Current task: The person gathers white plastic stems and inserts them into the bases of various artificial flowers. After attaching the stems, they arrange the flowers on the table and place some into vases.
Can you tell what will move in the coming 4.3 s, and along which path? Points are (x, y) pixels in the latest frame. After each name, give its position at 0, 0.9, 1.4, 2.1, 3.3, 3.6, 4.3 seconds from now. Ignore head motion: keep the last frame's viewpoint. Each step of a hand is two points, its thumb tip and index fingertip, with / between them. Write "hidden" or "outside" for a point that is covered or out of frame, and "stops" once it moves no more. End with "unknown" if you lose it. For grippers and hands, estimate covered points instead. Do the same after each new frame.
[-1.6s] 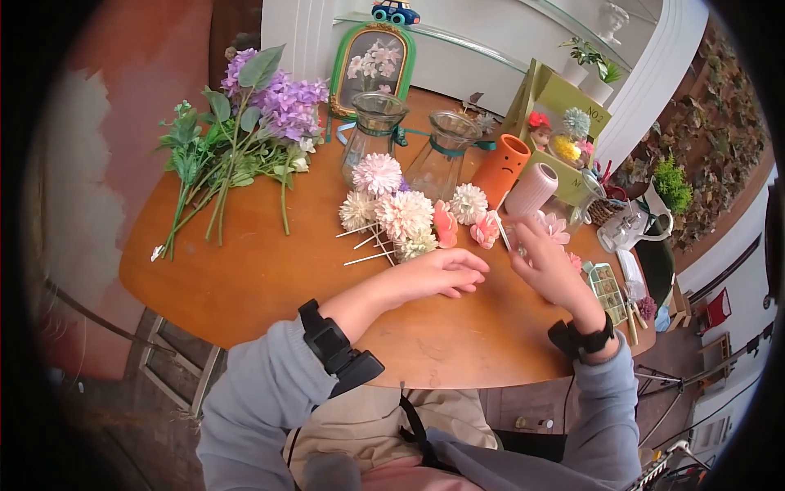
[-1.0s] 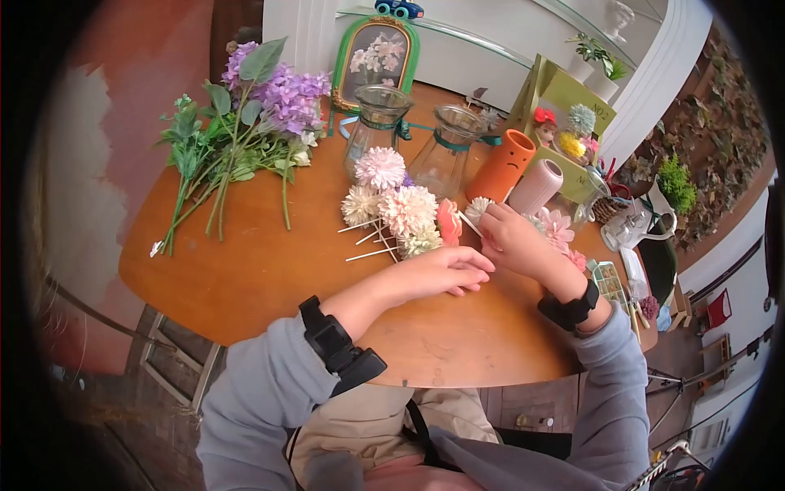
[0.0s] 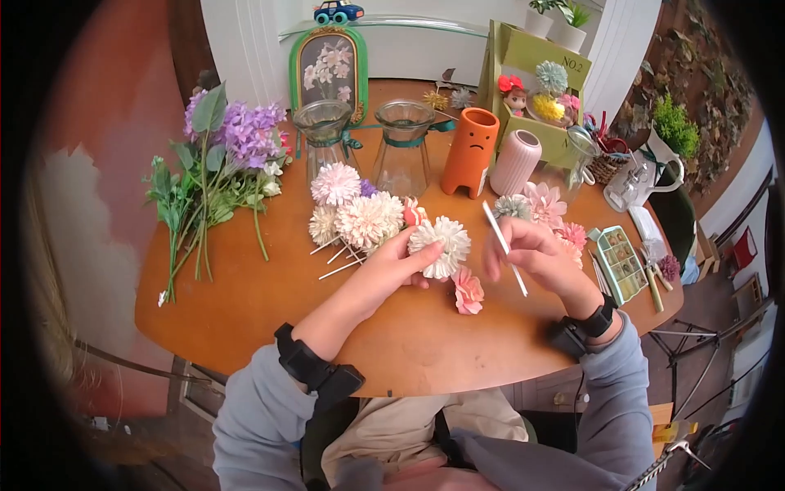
white pompom flower: (439, 247) (445, 244) (443, 242) (442, 238) (439, 224) (343, 185) (420, 210)
white plastic stem: (504, 247) (503, 274) (493, 266) (490, 260) (482, 252) (383, 220) (382, 230)
white plastic stem: (507, 250) (498, 285) (493, 279) (496, 275) (480, 278) (478, 274) (480, 268)
left hand: (440, 244)/(443, 237) (436, 238)/(438, 230) (435, 240)/(432, 223) (433, 239)/(430, 221) (418, 242)/(408, 209) (328, 198)/(312, 168) (387, 230)/(379, 188)
right hand: (504, 255)/(502, 260) (489, 271)/(493, 288) (486, 269)/(489, 283) (490, 265)/(489, 279) (482, 274)/(479, 290) (480, 272)/(479, 286) (485, 262)/(481, 279)

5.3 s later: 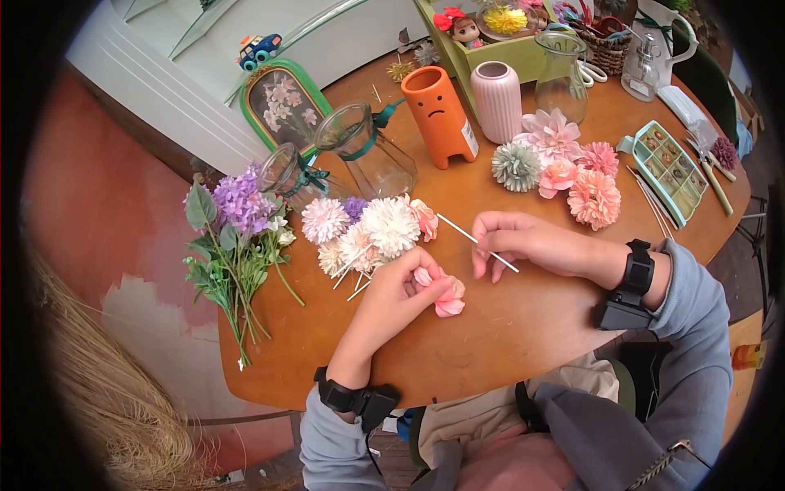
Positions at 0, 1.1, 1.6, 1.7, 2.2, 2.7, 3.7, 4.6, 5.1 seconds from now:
pink rose head: (442, 292) (452, 260) (412, 245) (413, 245) (412, 242) (438, 265) (451, 280) (454, 290) (451, 294)
white plastic stem: (477, 242) (457, 267) (460, 246) (460, 245) (460, 244) (469, 259) hidden hidden hidden
left hand: (445, 280)/(436, 278) (445, 278)/(438, 255) (402, 250)/(405, 229) (402, 248)/(403, 239) (407, 251)/(401, 245) (439, 277)/(426, 265) (422, 271)/(446, 252) (440, 306)/(458, 270) (438, 302)/(456, 275)
right hand: (479, 242)/(482, 253) (475, 261)/(476, 272) (485, 246)/(482, 255) (487, 244)/(484, 256) (485, 246)/(483, 256) (482, 259)/(482, 265) (480, 270)/(481, 285) (478, 275)/(469, 284) (478, 276)/(468, 286)

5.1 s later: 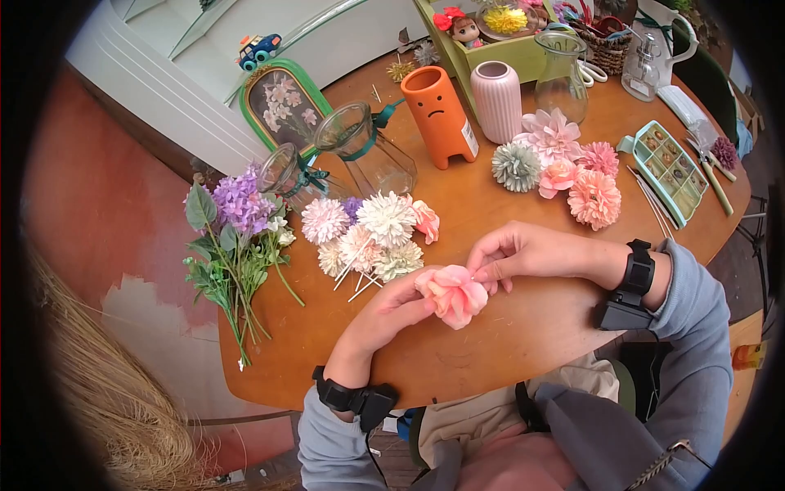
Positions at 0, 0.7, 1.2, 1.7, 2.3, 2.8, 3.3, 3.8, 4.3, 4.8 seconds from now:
pink rose head: (451, 295) (307, 255) (290, 256) (334, 248) stops
gray-green pompom flower: (516, 166) (516, 166) (516, 166) (516, 166) (507, 196) (463, 286) (444, 276) (448, 283) stops
white plastic stem: hidden (335, 192) (348, 235) (363, 278) hidden hidden hidden hidden hidden hidden
left hand: (438, 303)/(456, 276) (301, 258)/(306, 240) (277, 251)/(290, 248) (281, 243)/(279, 211) (374, 294)/(394, 261) (458, 304)/(468, 266) (438, 293)/(451, 266) (441, 295)/(454, 271) (437, 300)/(453, 273) (435, 300)/(452, 274)
right hand: (478, 277)/(468, 286) (479, 233)/(470, 250) (482, 238)/(471, 256) (525, 164)/(505, 155) (512, 203)/(493, 177) (471, 274)/(462, 269) (620, 188)/(624, 173) (664, 209)/(663, 201) (665, 216)/(664, 208) (670, 198)/(670, 193)

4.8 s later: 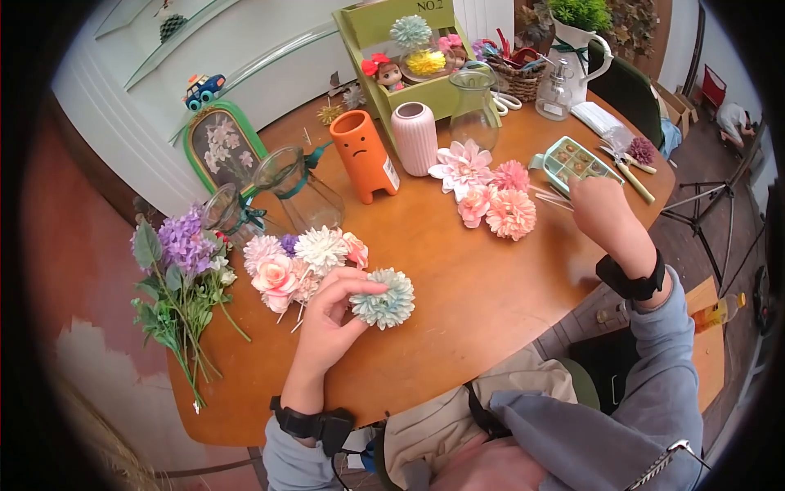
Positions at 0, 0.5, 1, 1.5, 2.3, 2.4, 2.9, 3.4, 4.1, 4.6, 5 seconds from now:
gray-green pompom flower: (384, 298) (381, 297) (376, 292) (372, 288) (371, 289) (373, 291) (371, 296) (385, 305) (243, 277) (261, 259) (259, 256)
white plastic stem: (556, 203) (448, 295) (401, 223) (400, 289) (402, 294) (404, 296) (403, 301) (409, 298) (297, 290) (305, 272) (303, 274)
white plastic stem: (553, 198) (443, 295) (411, 265) (411, 265) (411, 265) (411, 265) (411, 265) (411, 265) (411, 265) (411, 265) (416, 259)
white plastic stem: (549, 193) (437, 298) (408, 251) (408, 251) (408, 251) (408, 251) (408, 251) (408, 251) (408, 251) (408, 251) (404, 269)
left hand: (371, 317)/(382, 290) (371, 315)/(381, 288) (366, 312)/(376, 282) (364, 308)/(371, 278) (362, 312)/(374, 285) (364, 313)/(376, 288) (363, 321)/(381, 300) (379, 327)/(387, 312) (241, 281)/(235, 256) (280, 267)/(241, 242) (241, 275)/(225, 256)
right hand: (583, 199)/(582, 195) (490, 278)/(487, 271) (422, 246)/(434, 255) (431, 293)/(454, 293) (429, 298)/(454, 296) (429, 300)/(454, 298) (428, 299)/(442, 309) (418, 296)/(434, 303) (411, 226)/(404, 253) (428, 264)/(415, 245) (435, 255)/(437, 251)

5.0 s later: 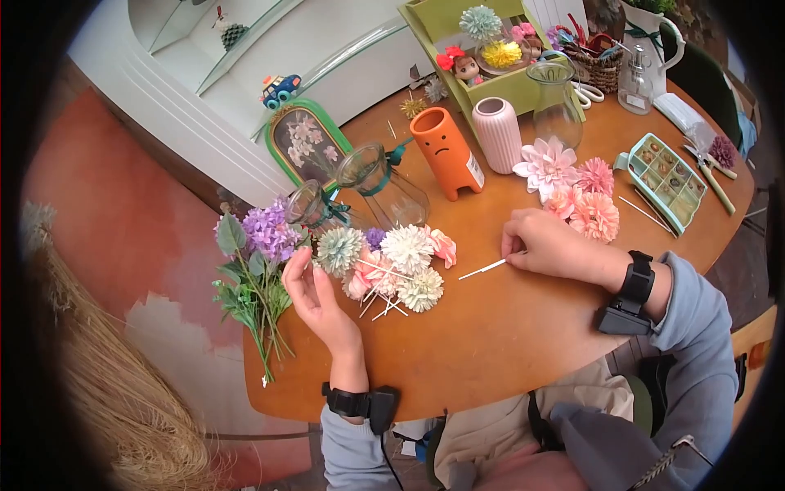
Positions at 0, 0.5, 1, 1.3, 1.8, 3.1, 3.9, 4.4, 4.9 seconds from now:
pale pink dahlia head: (546, 166) (546, 166) (546, 166) (536, 168) (523, 174) (443, 272) (410, 272) stops
pink rose head: (562, 201) (562, 201) (562, 201) (562, 201) (558, 231) (521, 289) stops
white plastic stem: (493, 264) (502, 214) (509, 166) (515, 182) (501, 162) (463, 215) (462, 255) (463, 256) (468, 261)
white plastic stem: (483, 270) (498, 245) stops
left hand: (319, 269)/(305, 250) (375, 278)/(380, 275) (461, 272)/(473, 265) (461, 274)/(474, 267) (459, 270)/(471, 263) (422, 264)/(423, 241) (402, 260)/(394, 244) (408, 260)/(396, 251) (431, 270)/(409, 267)
right hand: (515, 258)/(518, 254) (514, 259)/(516, 253) (549, 172)/(550, 166) (549, 181)/(545, 169) (534, 181)/(538, 174) (500, 221)/(502, 225) (494, 241)/(503, 242) stops

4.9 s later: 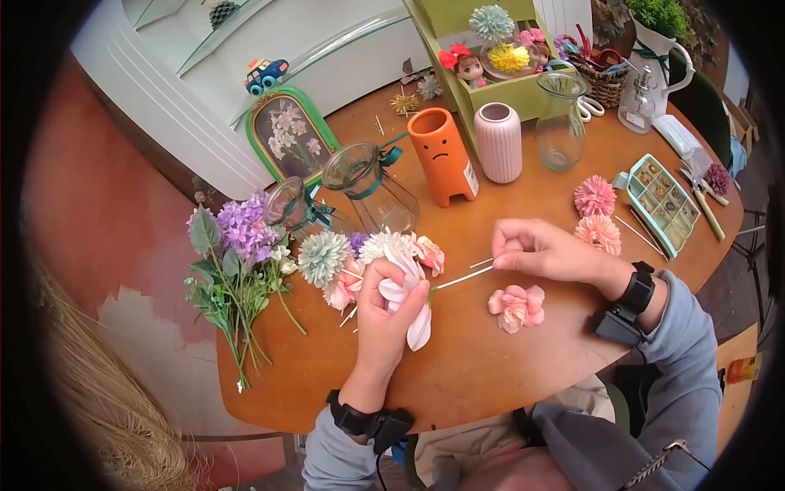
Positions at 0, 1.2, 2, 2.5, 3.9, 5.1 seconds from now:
pale pink dahlia head: (408, 296) (410, 282) (360, 253) (374, 304) stops
pink rose head: (516, 307) (516, 307) (516, 307) (516, 307) (460, 306) (437, 290)
white plastic stem: (465, 277) (462, 268) (407, 273) (420, 270) stops
white plastic stem: (482, 263) (482, 263) (482, 263) (492, 274) (481, 247) (471, 298)
left hand: (425, 287)/(402, 283) (440, 294)/(410, 265) (371, 268)/(360, 238) (483, 350)/(504, 314) (452, 295)/(451, 288) (422, 276)/(420, 282)
right hand: (495, 262)/(503, 262) (494, 262)/(497, 267) (515, 252)/(499, 237) (508, 269)/(495, 264) (494, 246)/(488, 243) (486, 295)/(484, 304)

